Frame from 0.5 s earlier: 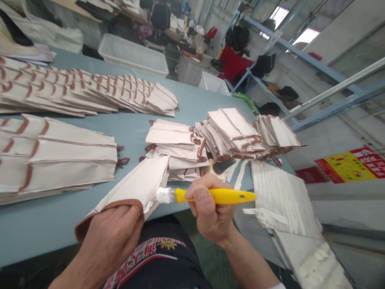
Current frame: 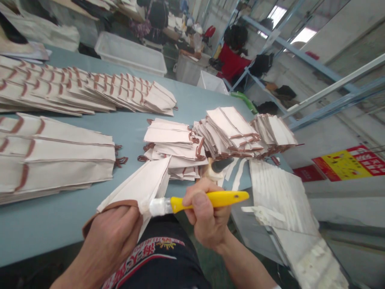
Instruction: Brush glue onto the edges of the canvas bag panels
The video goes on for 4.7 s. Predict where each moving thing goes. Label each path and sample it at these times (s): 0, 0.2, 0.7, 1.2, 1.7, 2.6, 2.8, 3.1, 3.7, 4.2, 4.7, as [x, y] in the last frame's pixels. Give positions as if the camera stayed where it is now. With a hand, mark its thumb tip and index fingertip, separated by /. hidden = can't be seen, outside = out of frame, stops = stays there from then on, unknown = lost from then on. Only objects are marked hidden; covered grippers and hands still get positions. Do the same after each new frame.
yellow-handled glue brush: [194, 202] [194, 210] [192, 154] [199, 156] [193, 163] [202, 186] [190, 182] [181, 182] [197, 176] [191, 199] [196, 193]
cream canvas bag panel with brown trim: [135, 195] [136, 193] [155, 198] [157, 198] [165, 202] [155, 212] [153, 214] [149, 209] [136, 176] [145, 178] [140, 174]
left hand: [135, 212]/[135, 231] [134, 212]/[134, 232] [139, 226]/[139, 255] [135, 230]/[142, 211] [153, 203]/[158, 212] unknown
right hand: [187, 197]/[176, 209] [196, 193]/[184, 210] [181, 154]/[172, 148] [190, 155]/[183, 153] [184, 168]/[173, 159] [204, 182]/[176, 188] [193, 188]/[168, 188] [178, 186]/[163, 194] [207, 166]/[188, 179] [186, 194]/[171, 207] [189, 185]/[173, 196]

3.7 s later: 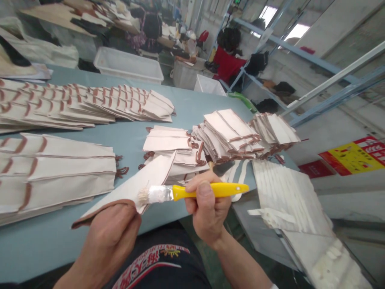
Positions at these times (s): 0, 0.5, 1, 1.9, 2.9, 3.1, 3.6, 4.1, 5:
yellow-handled glue brush: [192, 191] [186, 217] [194, 207] hidden [182, 230] [191, 203] [187, 198] [180, 206] [219, 186]
cream canvas bag panel with brown trim: [134, 191] [144, 192] [139, 188] [140, 192] [143, 192] [150, 193] [155, 212] [156, 213] [109, 188]
left hand: [135, 208]/[130, 236] [131, 208]/[134, 230] [130, 212]/[135, 228] [131, 212]/[140, 223] [130, 217]/[130, 237] [134, 205]/[139, 208] [146, 214]/[143, 201] [147, 217]/[142, 203] [96, 185]/[103, 170]
right hand: [201, 181]/[184, 194] [180, 214]/[168, 225] [186, 200]/[171, 210] unknown

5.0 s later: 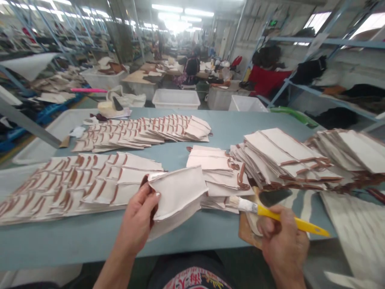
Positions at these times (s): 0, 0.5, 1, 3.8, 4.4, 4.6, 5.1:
yellow-handled glue brush: [276, 216] [262, 217] [265, 220] [249, 212] [257, 235] [260, 242] [317, 287]
cream canvas bag panel with brown trim: [176, 197] [146, 181] stops
cream canvas bag panel with brown trim: [209, 158] [209, 158] [209, 158] [199, 213] [207, 230] [206, 235] [205, 235]
left hand: [165, 193]/[165, 181] [146, 153]/[144, 152] unknown
right hand: [282, 204]/[270, 211] [268, 203]/[258, 211] [280, 212]/[264, 221] [228, 215]/[228, 229] [232, 237]/[231, 254] [232, 245]/[232, 265] outside/[275, 261]

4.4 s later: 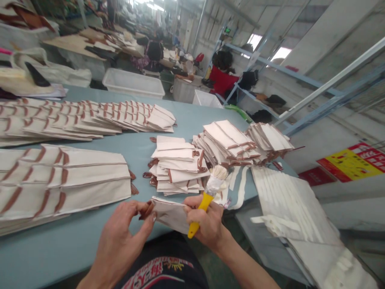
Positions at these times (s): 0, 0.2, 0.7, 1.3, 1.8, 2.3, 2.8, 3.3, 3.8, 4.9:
yellow-handled glue brush: [206, 202] [208, 207] [234, 219] [210, 239] [201, 232] [198, 226] [210, 259] [210, 283] [208, 262] [203, 232]
cream canvas bag panel with brown trim: [170, 215] [170, 220] [169, 221] [157, 235] [160, 236] [157, 234] [146, 211] [163, 207] [165, 203] [162, 201]
left hand: [150, 213]/[148, 217] [156, 222]/[151, 234] [157, 232]/[154, 236] [153, 242]/[146, 237] [154, 242]/[151, 227] [162, 243]/[165, 226] [149, 235]/[151, 254] [150, 237]/[151, 257] [153, 234]/[154, 247] [148, 227]/[154, 228]
right hand: [187, 210]/[186, 223] [187, 216]/[186, 232] [250, 238]/[213, 213] [197, 244]/[183, 247] [193, 234]/[179, 236] [183, 232]/[176, 241] [194, 252]/[185, 261] [202, 279]/[189, 287] [199, 256]/[187, 268] [202, 229]/[186, 236]

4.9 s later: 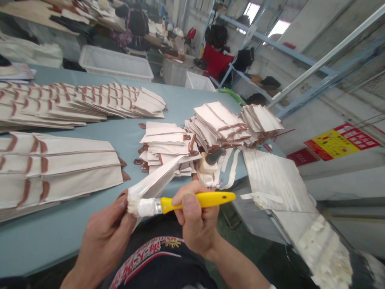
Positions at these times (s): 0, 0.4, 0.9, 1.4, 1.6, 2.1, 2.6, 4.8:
yellow-handled glue brush: [182, 203] [179, 180] [190, 183] [174, 171] [188, 156] [201, 153] [172, 212] [193, 173]
cream canvas bag panel with brown trim: [153, 185] [154, 205] [159, 204] [158, 200] [162, 187] [164, 186] [156, 181] [164, 204]
left hand: [133, 206]/[141, 206] [143, 208]/[142, 205] [150, 216]/[142, 201] [152, 207]/[143, 194] [146, 193]/[146, 188] [148, 198]/[156, 195] [153, 191]/[156, 193] [156, 194]/[147, 195]
right hand: [179, 199]/[167, 208] [178, 180]/[168, 183] [183, 183]/[171, 187] [169, 169]/[161, 167] [182, 153]/[172, 153] [194, 151]/[186, 151] [154, 205]/[153, 210] [179, 174]/[171, 178]

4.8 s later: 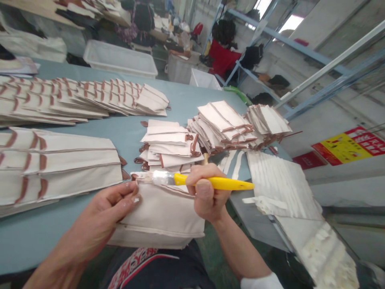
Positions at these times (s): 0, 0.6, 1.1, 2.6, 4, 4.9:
yellow-handled glue brush: [194, 181] [177, 179] [183, 163] [179, 213] [175, 171] [167, 172]
cream canvas bag panel with brown trim: [161, 213] [157, 211] [159, 201] [136, 190] [158, 211] [142, 196]
left hand: [152, 202]/[144, 201] [151, 207]/[147, 198] [138, 191]/[149, 192] [130, 206]/[135, 212] [148, 207]/[151, 199] [148, 191]/[151, 192]
right hand: [178, 182]/[170, 184] [174, 185]/[163, 190] [178, 161]/[169, 161] [173, 199]/[165, 206] [165, 170]/[162, 181] [145, 170]/[146, 177]

